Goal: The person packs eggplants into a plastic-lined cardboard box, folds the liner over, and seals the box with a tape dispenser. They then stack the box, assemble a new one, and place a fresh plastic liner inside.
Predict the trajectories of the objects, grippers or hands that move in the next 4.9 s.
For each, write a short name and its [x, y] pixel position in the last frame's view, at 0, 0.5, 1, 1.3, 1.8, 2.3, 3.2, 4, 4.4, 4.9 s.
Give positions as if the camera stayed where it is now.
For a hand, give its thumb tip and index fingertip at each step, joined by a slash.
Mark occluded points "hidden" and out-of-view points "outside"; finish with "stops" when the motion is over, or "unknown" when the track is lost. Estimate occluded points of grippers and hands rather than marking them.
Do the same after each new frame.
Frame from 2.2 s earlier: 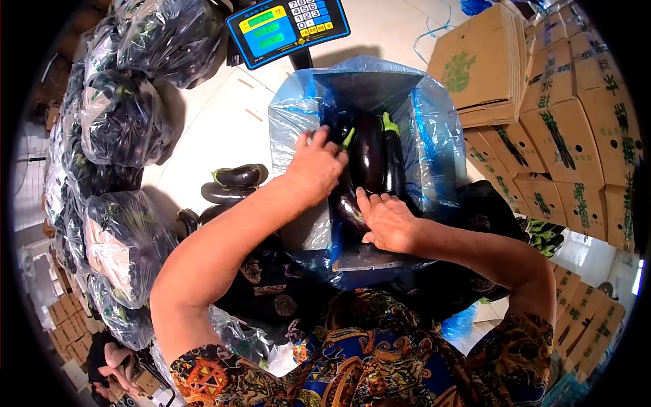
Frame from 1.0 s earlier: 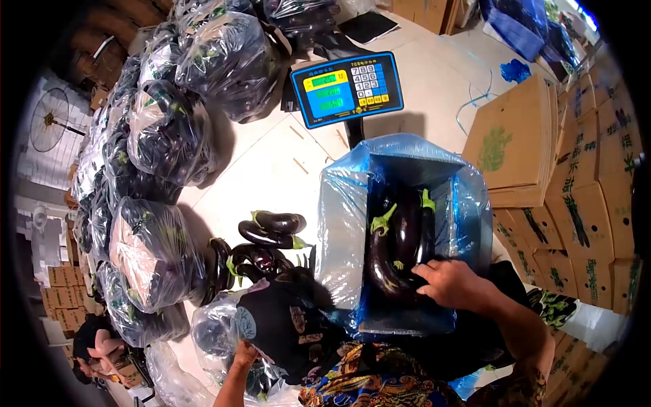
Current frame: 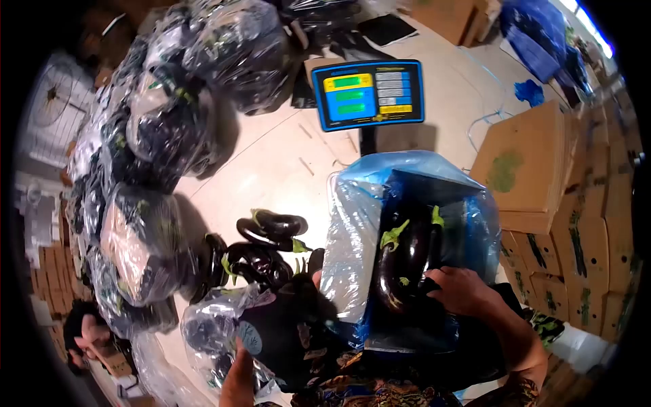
large glossy eggplant: hidden hidden hidden hidden hidden hidden [191, 331] [445, 251] [457, 261] [459, 253]
clear plastic bag of eggplants: [217, 336] [217, 336] [217, 336] [224, 350] [216, 354] [238, 351] [246, 373] stops
left hand: [255, 325]/[253, 324] [242, 349]/[235, 341] [240, 331]/[222, 330] [219, 344]/[214, 343] [191, 322]/[195, 323] [219, 365]/[217, 363] [193, 352]/[183, 316] [414, 268]/[408, 231] [447, 219]/[438, 204] [449, 210]/[442, 199]
right hand: [433, 295]/[430, 275] [425, 287]/[418, 270] [409, 280]/[407, 263] [406, 276]/[404, 264] [403, 275]/[404, 262] [399, 276]/[402, 262] [407, 285]/[405, 271] [452, 261]/[437, 242] [474, 264]/[446, 250] [472, 277]/[455, 245]

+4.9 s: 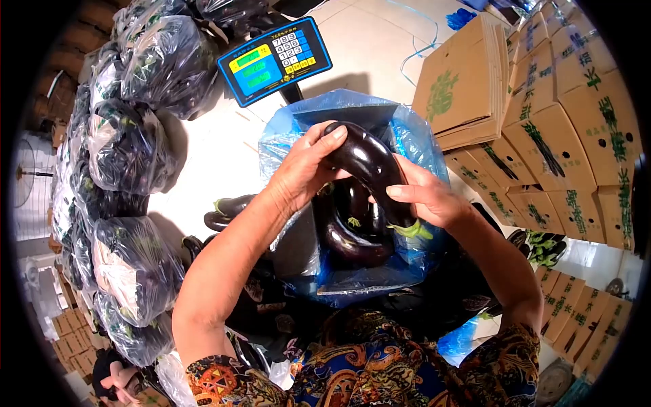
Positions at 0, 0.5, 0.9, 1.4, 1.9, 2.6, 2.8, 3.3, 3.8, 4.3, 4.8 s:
large glossy eggplant: [374, 170] [338, 186] [387, 196] [384, 198] [384, 199] [380, 197] [385, 204] [384, 202] [382, 201] [388, 206] [390, 204]
left hand: [344, 129]/[347, 125] [339, 219]/[314, 166] [392, 227]/[377, 183] [392, 237]/[390, 190] [387, 239]/[364, 196] [380, 221]/[362, 206] [386, 228]/[370, 213] [395, 220]/[363, 189] [387, 224]/[362, 191] [399, 223]/[370, 181] [403, 230]/[374, 183]
right hand: [390, 188]/[367, 163] [381, 177]/[365, 148] [393, 179]/[390, 159] [396, 184]/[391, 171] [388, 188]/[386, 170] [375, 163]/[383, 156] [371, 176]/[377, 161] [379, 168]/[383, 161] [380, 163]/[381, 154] [385, 181]/[388, 171] [383, 179]/[387, 170]

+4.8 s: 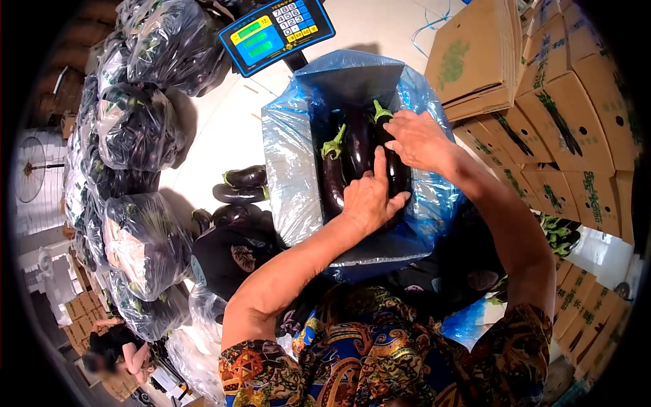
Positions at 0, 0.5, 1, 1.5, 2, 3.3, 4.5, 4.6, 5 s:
large glossy eggplant: [396, 170] [392, 168] [387, 169] [389, 175] [387, 175] [345, 125] [385, 147] stops
left hand: [408, 199]/[378, 148] [391, 206]/[378, 155] [350, 160]/[348, 139] [367, 125]/[339, 111] [355, 128]/[331, 114] [345, 93]/[320, 77] [388, 133]/[365, 108] [393, 131]/[369, 109] [402, 149]/[428, 123]
right hand: [388, 144]/[393, 136] [380, 132]/[383, 124] [374, 123]/[377, 119] [379, 133]/[381, 119] [363, 137]/[367, 108] [381, 136]/[361, 100] [399, 174]/[396, 163] [401, 173]/[398, 163] [412, 142]/[424, 136]

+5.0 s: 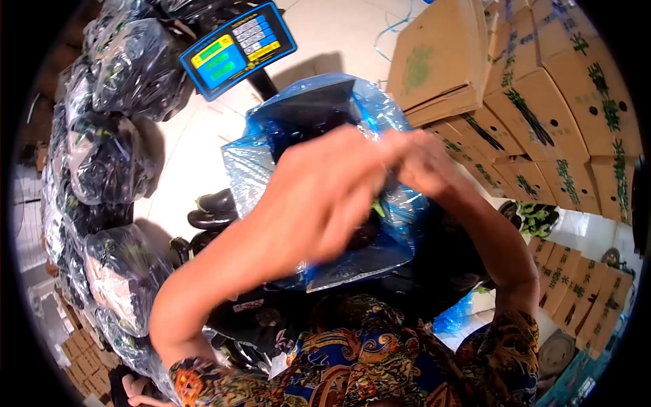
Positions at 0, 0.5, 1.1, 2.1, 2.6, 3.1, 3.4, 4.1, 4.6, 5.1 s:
blue plastic liner: [325, 178] [325, 178] [328, 185] [315, 176] [306, 167] [322, 207] [349, 210] [352, 216] [351, 228] [355, 217]
left hand: [375, 179]/[400, 150] outside/[353, 396] [332, 374]/[331, 368] [240, 137]/[227, 117] [217, 128]/[224, 118] [244, 212]/[226, 179] [305, 283]/[304, 283] [326, 299]/[327, 286] [257, 207]/[276, 204] [357, 248]/[363, 225]
right hand: [382, 156]/[393, 149] [398, 143]/[407, 130] [368, 119]/[382, 81] [351, 108]/[356, 73] [362, 82]/[370, 85] [395, 158]/[400, 143] [413, 244]/[413, 240] [407, 233]/[411, 220] [418, 209]/[425, 222] [372, 245]/[368, 244]

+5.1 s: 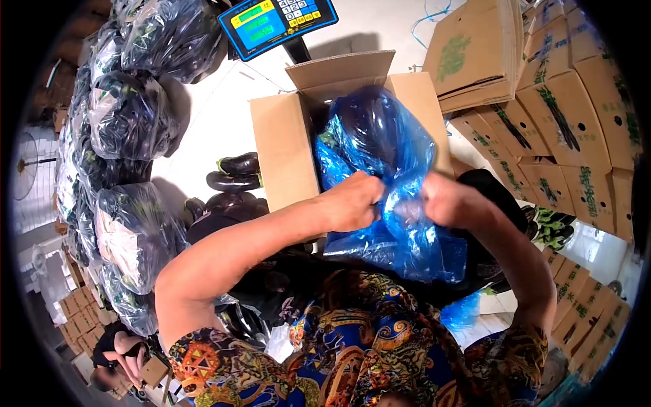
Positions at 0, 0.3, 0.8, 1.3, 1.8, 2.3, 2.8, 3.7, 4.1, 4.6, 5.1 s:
blue plastic liner: [384, 183] [390, 149] [363, 148] [358, 155] [360, 147] [354, 150] [352, 148] [348, 129] stops
cardboard packing box: [351, 155] [351, 155] [351, 155] [351, 155] [351, 155] [351, 155] [354, 152] [355, 134] [356, 138] [342, 139] [339, 139]
left hand: [381, 218]/[389, 195] [373, 119]/[378, 90] [346, 115]/[345, 116] [359, 187]/[355, 180] [350, 186]/[352, 166] [373, 173]/[371, 172] [322, 78]/[332, 55] [388, 133]/[378, 100] [381, 129]/[381, 102] [380, 131]/[378, 104] [276, 77]/[277, 73]
right hand: [399, 213]/[394, 213] [416, 101]/[400, 95] [430, 142]/[433, 111] [376, 133]/[375, 130] [382, 191]/[371, 180] [394, 202]/[389, 196] [371, 223]/[364, 190] [366, 184]/[376, 158] [369, 189]/[375, 157] [388, 133]/[401, 128] [374, 124]/[373, 95]

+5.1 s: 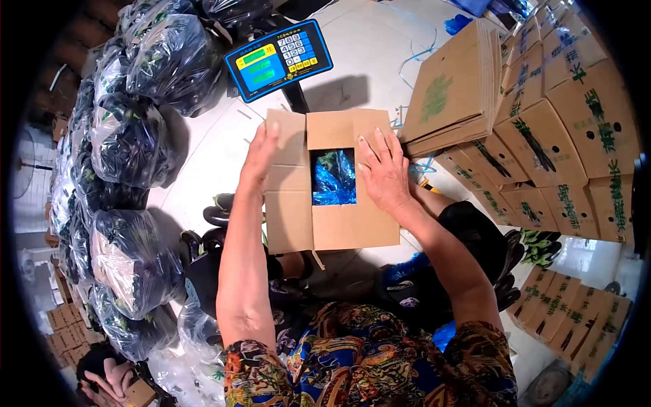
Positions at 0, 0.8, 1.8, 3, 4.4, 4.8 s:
cardboard packing box: [334, 181] [351, 180] [352, 176] [347, 172] stops
yellow tape dispenser: [428, 187] [428, 187] [428, 187] [394, 149] [360, 166] [342, 155]
left hand: [278, 122]/[278, 118] [358, 139]/[344, 108] [355, 115]/[348, 115] [358, 124]/[362, 142] [319, 151]/[327, 163] [308, 145]/[313, 159]
right hand: [364, 167]/[364, 140] [360, 160]/[365, 104] [417, 158]/[425, 139] [401, 179]/[405, 133] [375, 189]/[367, 144] [358, 180]/[352, 138]

